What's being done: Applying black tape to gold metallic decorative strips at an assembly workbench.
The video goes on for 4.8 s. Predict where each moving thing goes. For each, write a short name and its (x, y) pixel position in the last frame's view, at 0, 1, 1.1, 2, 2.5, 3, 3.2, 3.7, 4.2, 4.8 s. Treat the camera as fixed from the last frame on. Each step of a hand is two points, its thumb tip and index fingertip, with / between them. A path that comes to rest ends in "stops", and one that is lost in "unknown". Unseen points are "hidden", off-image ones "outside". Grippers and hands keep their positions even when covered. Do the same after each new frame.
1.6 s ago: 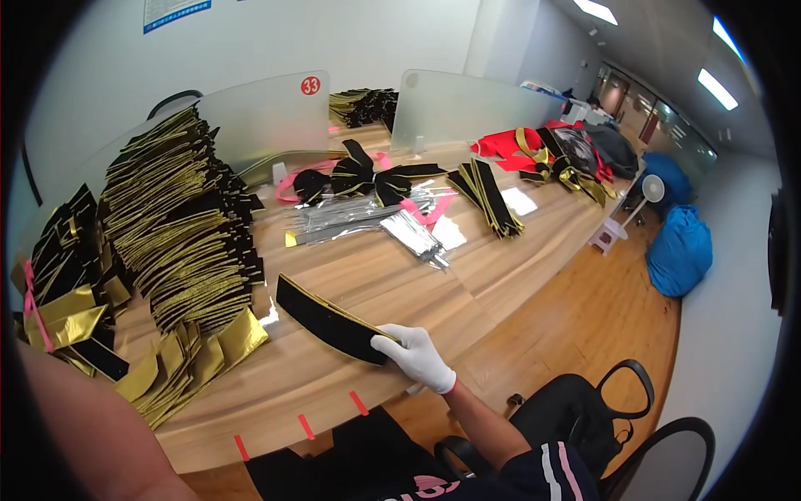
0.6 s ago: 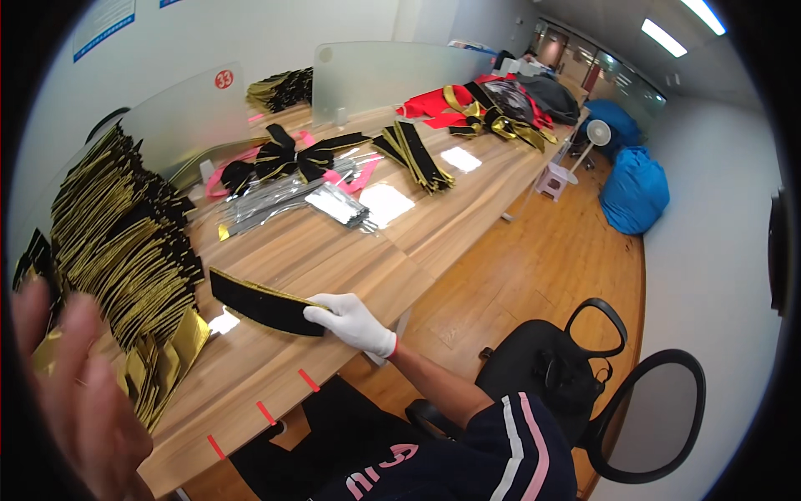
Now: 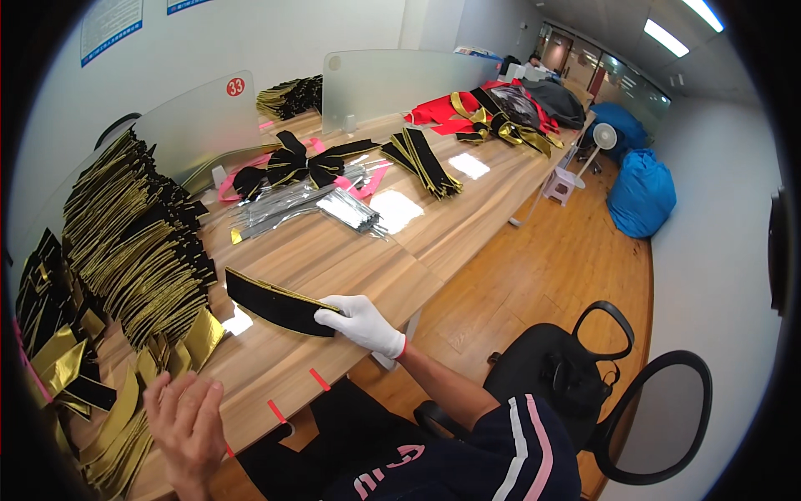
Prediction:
folded black ribbon strip with gold edges: (282, 306) (293, 296) (296, 296) (297, 288) (304, 277) (322, 281) (303, 274) (274, 281) (245, 281) (248, 287)
left hand: (209, 403)/(211, 389) (253, 408)/(255, 400) (254, 409)/(255, 400) unknown
right hand: (318, 316)/(313, 312) (324, 300)/(316, 289) (329, 296)/(319, 286) (339, 291)/(328, 281) (352, 280)/(338, 272) (368, 287)/(356, 281) (359, 288)/(348, 276) (347, 287)/(333, 282) (341, 279)/(331, 278) (330, 280)/(319, 277)

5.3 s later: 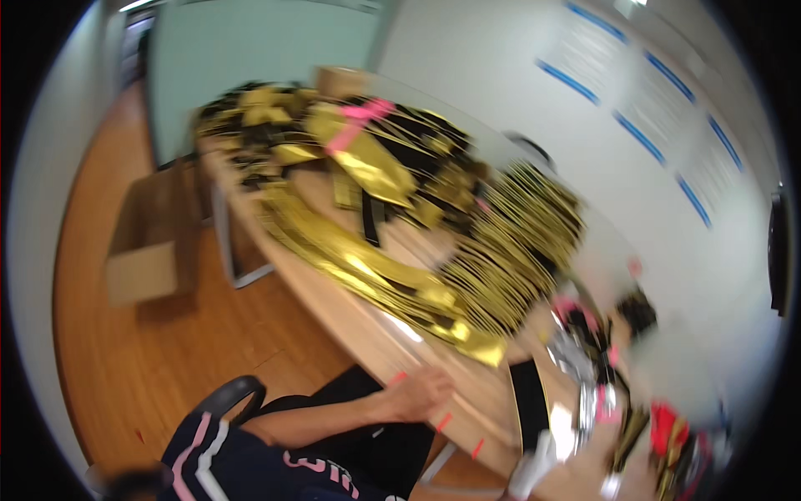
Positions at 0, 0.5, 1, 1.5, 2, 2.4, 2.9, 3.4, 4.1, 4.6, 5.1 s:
folded black ribbon strip with gold edges: (532, 406) (525, 400) (474, 375) (472, 353) (566, 173) (560, 195) hidden hidden hidden hidden hidden
gold ribbon strip with black backing: (350, 248) (350, 248) (350, 248) (350, 248) (350, 248) (350, 248) (355, 243) (413, 319) (429, 409) (430, 404) (417, 411)
left hand: (442, 402)/(445, 396) (435, 389)/(446, 387) (438, 361)/(459, 325) (446, 336)/(451, 309) (394, 334)/(404, 321) (377, 335)/(386, 325) (364, 337)/(373, 328) (363, 336)/(379, 304) (402, 412)/(423, 385) (387, 408)/(409, 387) (326, 332)/(334, 316)
right hand: (544, 436)/(537, 431) (539, 437)/(538, 424) (512, 423)/(508, 408) (508, 403)/(514, 386) (597, 200)/(597, 190) (581, 217)/(585, 213) (434, 290)/(424, 272) (506, 392)/(497, 386) (556, 473)/(550, 457) (431, 404)/(432, 377) (403, 400)/(409, 378)

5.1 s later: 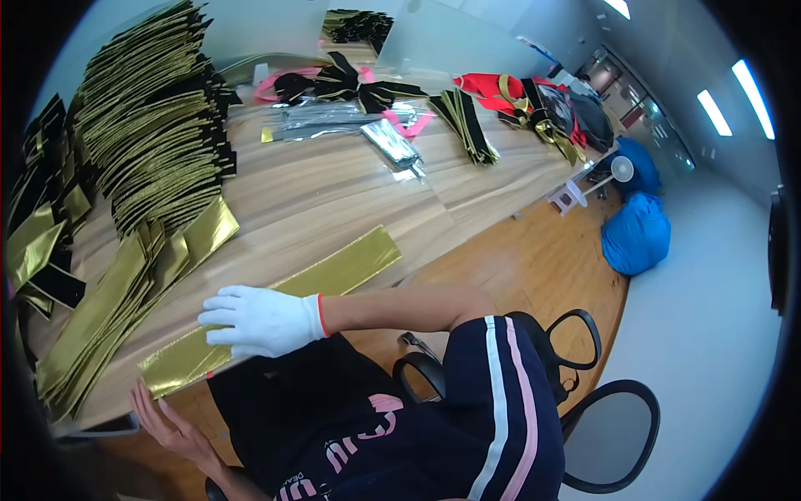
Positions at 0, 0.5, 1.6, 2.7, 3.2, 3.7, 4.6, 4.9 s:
gold ribbon strip with black backing: (278, 307) (272, 306) (243, 325) (267, 327) (276, 325) (291, 319) (300, 316) (301, 311)
left hand: (156, 400)/(140, 384) (150, 393)/(129, 382) (178, 362)/(140, 361) (211, 360)/(200, 373) (208, 358)/(186, 356) (213, 369)/(207, 361) (221, 382)/(220, 362) (243, 366)/(237, 331)
right hand: (239, 358)/(214, 341) (239, 354)/(218, 336) (199, 324)/(196, 316) (198, 329)/(194, 319) (204, 323)/(195, 317) (202, 319)/(200, 317) (213, 305)/(205, 320) (211, 307)/(199, 322)

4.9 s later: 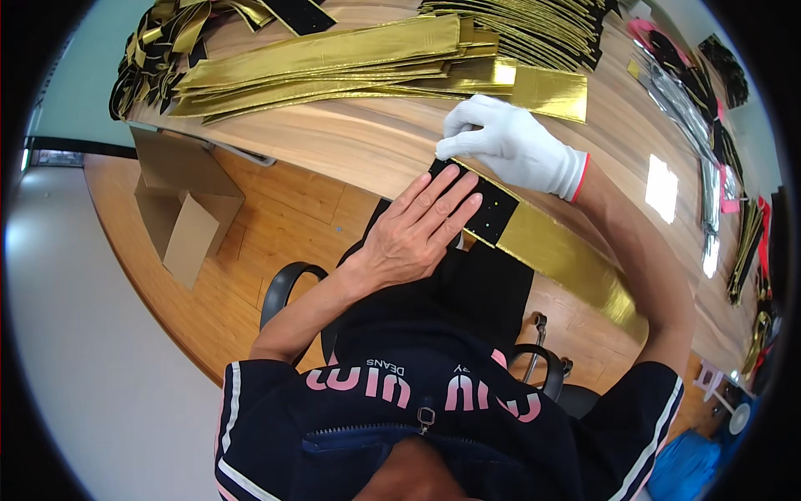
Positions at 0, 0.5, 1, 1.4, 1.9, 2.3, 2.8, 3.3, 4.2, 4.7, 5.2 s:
gold ribbon strip with black backing: (548, 244) (550, 235) (546, 239) (543, 238) (545, 239) (551, 244) (548, 246) (557, 245) (564, 242) (525, 231) (514, 220)
left hand: (444, 228)/(476, 198) (449, 227)/(482, 193) (458, 233)/(493, 196) (471, 227)/(501, 187) (475, 230)/(498, 187) (437, 215)/(461, 165) (468, 242)/(515, 203) (476, 238)/(521, 201) (492, 240)/(517, 194) (480, 240)/(506, 193) (473, 234)/(501, 187)
right hand: (470, 152)/(446, 154) (523, 217)/(525, 166) (503, 278)/(532, 225) (505, 275)/(529, 222) (484, 275)/(497, 220) (491, 275)/(499, 220) (604, 285)/(640, 261) (660, 325)/(672, 303) (654, 315)/(676, 301) (561, 260)/(595, 227) (491, 234)/(525, 200)

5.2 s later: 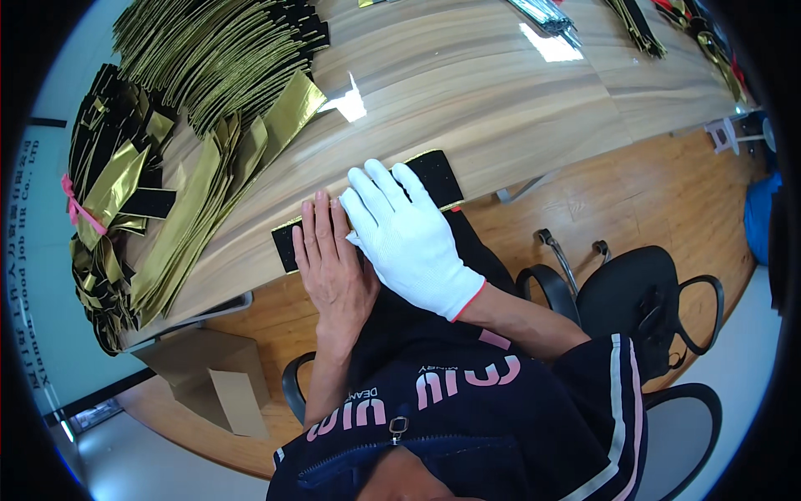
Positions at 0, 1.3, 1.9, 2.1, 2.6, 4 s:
left hand: (359, 245)/(334, 200) (371, 241)/(340, 195) (382, 237)/(328, 194) (378, 241)/(315, 194) (375, 248)/(333, 191) (357, 246)/(354, 210)
right hand: (356, 238)/(352, 192) (456, 211)/(451, 160) (433, 207)/(424, 179) (427, 215)/(419, 192) (432, 220)/(420, 198) (417, 255)/(403, 206)

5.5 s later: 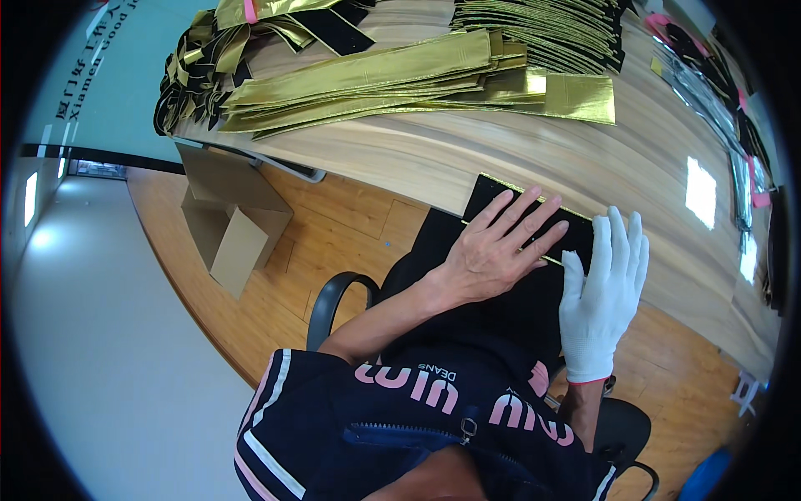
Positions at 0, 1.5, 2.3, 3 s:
left hand: (536, 264)/(565, 224) (514, 235)/(541, 211) (520, 240)/(533, 207) (519, 240)/(534, 206)
right hand: (578, 254)/(602, 215) (537, 240)/(592, 207) (532, 239)/(586, 205) (539, 232)/(593, 202)

